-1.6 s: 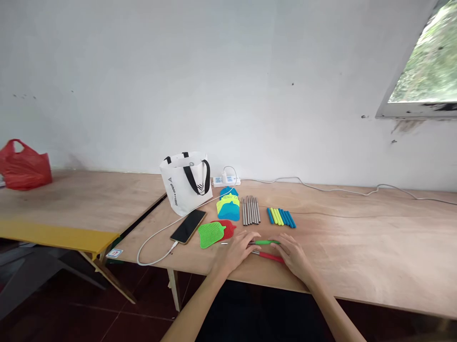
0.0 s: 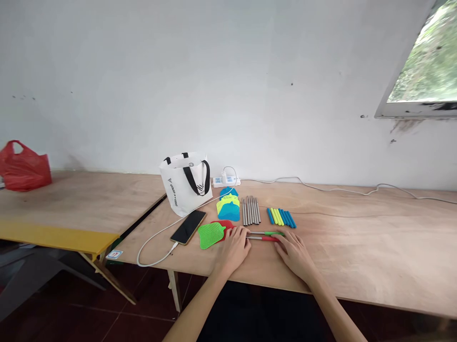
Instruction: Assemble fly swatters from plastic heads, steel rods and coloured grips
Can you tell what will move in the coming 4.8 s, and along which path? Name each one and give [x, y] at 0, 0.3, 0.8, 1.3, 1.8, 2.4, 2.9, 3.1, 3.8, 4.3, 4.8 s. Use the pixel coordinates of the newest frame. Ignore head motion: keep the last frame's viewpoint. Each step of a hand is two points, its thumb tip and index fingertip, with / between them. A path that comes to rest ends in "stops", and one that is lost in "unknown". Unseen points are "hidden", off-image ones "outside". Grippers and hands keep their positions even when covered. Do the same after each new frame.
green fly swatter head: [211, 235] [211, 235] [211, 235] [211, 235] [211, 235] [211, 235] [215, 231] [214, 231] [219, 218] [226, 221] [226, 222]
steel rod with green grip: [261, 233] [262, 234] [262, 234] [262, 234] [262, 234] [262, 234] [264, 239] [263, 240] [277, 231] [271, 231] [272, 231]
left hand: [246, 240]/[251, 236] [254, 244]/[254, 246] [256, 246]/[255, 250] [256, 246]/[255, 249] [256, 245]/[255, 249] [234, 229]/[237, 230] [220, 239]/[211, 224] [219, 240]/[209, 223] [220, 209]/[219, 209] [225, 210]/[222, 208] [225, 211]/[222, 208]
right hand: [277, 243]/[271, 236] [278, 243]/[272, 243] [276, 244]/[271, 246] [276, 243]/[272, 246] [276, 244]/[271, 246] [274, 244]/[270, 232] [274, 243]/[273, 243] [277, 243]/[274, 243] [284, 236]/[277, 233] [280, 237]/[273, 234] [281, 238]/[274, 233]

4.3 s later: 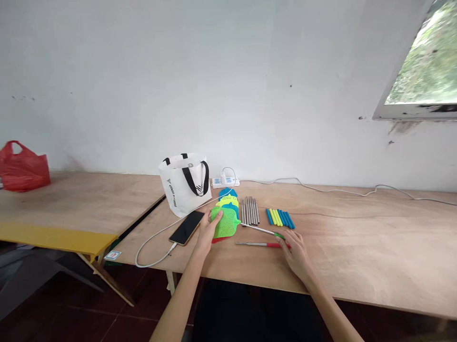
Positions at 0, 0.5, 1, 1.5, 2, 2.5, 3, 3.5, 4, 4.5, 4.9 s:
green fly swatter head: [224, 222] [225, 223] [231, 227] [248, 236] [244, 233] [223, 236] [226, 243] stops
red fly swatter head: [219, 238] [219, 238] [219, 238] [219, 238] [219, 238] [219, 238] [221, 228] [215, 235] [200, 227] [213, 222] [221, 222]
steel rod with green grip: [270, 232] [270, 232] [276, 237] [295, 250] [286, 248] [264, 234] stops
steel rod with red grip: [266, 245] [266, 245] [266, 245] [266, 245] [266, 245] [266, 245] [266, 245] [267, 246] [268, 245] [274, 236] [272, 234]
left hand: [224, 211]/[220, 209] [224, 212]/[221, 209] [231, 215]/[228, 212] [248, 224]/[244, 221] [243, 221]/[241, 219] [225, 228]/[221, 215] [210, 231]/[219, 230] [212, 237]/[212, 229] [205, 228]/[203, 226] [222, 208]/[224, 205] [225, 210]/[227, 208]
right hand: [278, 238]/[272, 235] [279, 239]/[272, 234] [279, 242]/[270, 234] [276, 245]/[269, 244] [271, 245]/[264, 238] [268, 249]/[262, 244] [269, 247]/[268, 249] [270, 246]/[270, 248] [270, 245]/[271, 247] [278, 239]/[275, 240] [278, 242]/[269, 231]

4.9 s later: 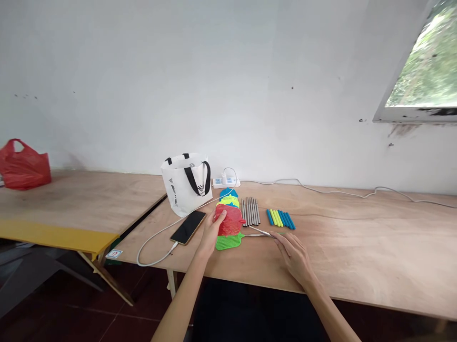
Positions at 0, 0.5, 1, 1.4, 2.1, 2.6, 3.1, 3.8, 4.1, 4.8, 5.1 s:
green fly swatter head: [228, 242] [228, 242] [228, 242] [228, 242] hidden hidden [232, 225] [226, 226] stops
red fly swatter head: [229, 220] [232, 222] [237, 225] [237, 227] [241, 236] [235, 240] [228, 241] stops
steel rod with red grip: [273, 235] [274, 236] [282, 238] [282, 247] [288, 254] [278, 249] [271, 243] stops
left hand: [227, 210]/[228, 208] [230, 212]/[230, 210] [237, 216]/[236, 216] [240, 219]/[238, 222] [248, 230]/[244, 234] [241, 228]/[236, 226] [230, 229]/[229, 228] [218, 225]/[223, 225] [216, 224]/[220, 225] [219, 226]/[221, 226] [219, 226]/[219, 229]
right hand: [279, 243]/[270, 231] [278, 242]/[269, 233] [284, 242]/[271, 233] [272, 246]/[265, 237] [268, 247]/[265, 252] [266, 247]/[260, 240] [279, 245]/[270, 241] [293, 236]/[289, 238] [295, 240]/[290, 241] [293, 240]/[288, 237] [293, 239]/[289, 237]

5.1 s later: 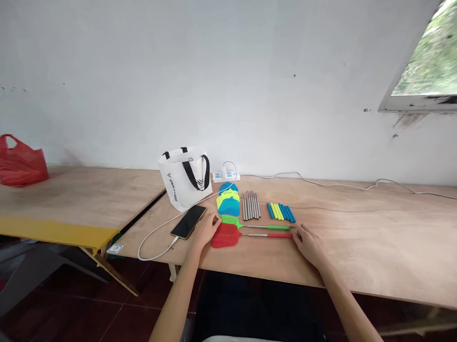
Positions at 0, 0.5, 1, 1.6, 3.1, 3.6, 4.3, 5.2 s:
red fly swatter head: [225, 236] [225, 236] [225, 236] [225, 237] [235, 237] [228, 231] [200, 226] [210, 224]
steel rod with red grip: [267, 235] [267, 235] [267, 235] [267, 236] [275, 234] [279, 237] [282, 230] [280, 228]
left hand: [219, 220]/[220, 223] [220, 220]/[221, 217] [220, 220]/[221, 218] [219, 220]/[221, 220] [248, 231]/[247, 235] [259, 236]/[257, 241] [230, 229]/[225, 237] [243, 229]/[237, 235]
right hand: [293, 232]/[289, 229] [293, 232]/[289, 229] [292, 233]/[288, 229] [293, 232]/[288, 229] [276, 233]/[273, 237] [269, 237]/[266, 234] [308, 230]/[304, 231] [297, 230]/[294, 231]

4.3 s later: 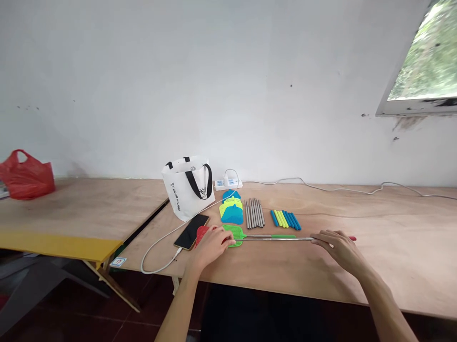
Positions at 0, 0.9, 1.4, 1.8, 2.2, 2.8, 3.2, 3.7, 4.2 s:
red fly swatter head: [204, 236] [214, 234] [208, 233] [202, 232] [216, 231] [227, 237] [208, 232] [207, 230] [225, 237]
steel rod with red grip: [288, 238] [286, 236] [297, 236] [294, 234] [290, 238] [281, 249] [285, 235] [299, 234] [284, 243]
left hand: [234, 239]/[230, 247] [247, 238]/[241, 244] [242, 237]/[235, 242] [239, 233]/[239, 237] [252, 232]/[251, 238] [266, 244]/[264, 250] [241, 231]/[242, 238] [240, 230]/[240, 236] [261, 240]/[259, 246]
right hand: [314, 238]/[310, 239] [303, 238]/[301, 240] [327, 237]/[324, 237] [324, 237]/[322, 236] [305, 240]/[302, 244] [273, 248]/[275, 254] [304, 236]/[304, 237] [328, 236]/[329, 239] [285, 243]/[285, 248]

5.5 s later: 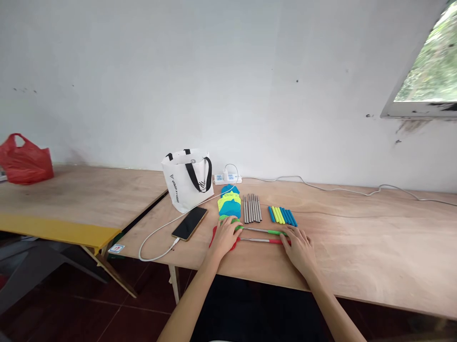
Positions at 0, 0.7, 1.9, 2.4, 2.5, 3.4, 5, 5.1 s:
green fly swatter head: [228, 223] [231, 218] [226, 229] [200, 221] [200, 221] [214, 228] [203, 224] [200, 224]
steel rod with green grip: [267, 231] [269, 229] [280, 238] [289, 225] [294, 229] [291, 238] [306, 237] [305, 236]
left hand: [241, 228]/[243, 228] [242, 225]/[243, 224] [258, 237]/[258, 240] [231, 222]/[232, 228] [229, 222]/[230, 228] [248, 233]/[248, 239] [238, 230]/[237, 237] [235, 228]/[234, 236]
right hand: [283, 234]/[281, 233] [286, 232]/[283, 233] [278, 239]/[273, 239] [327, 230]/[315, 228] [339, 232]/[326, 230] [304, 239]/[300, 243] unknown

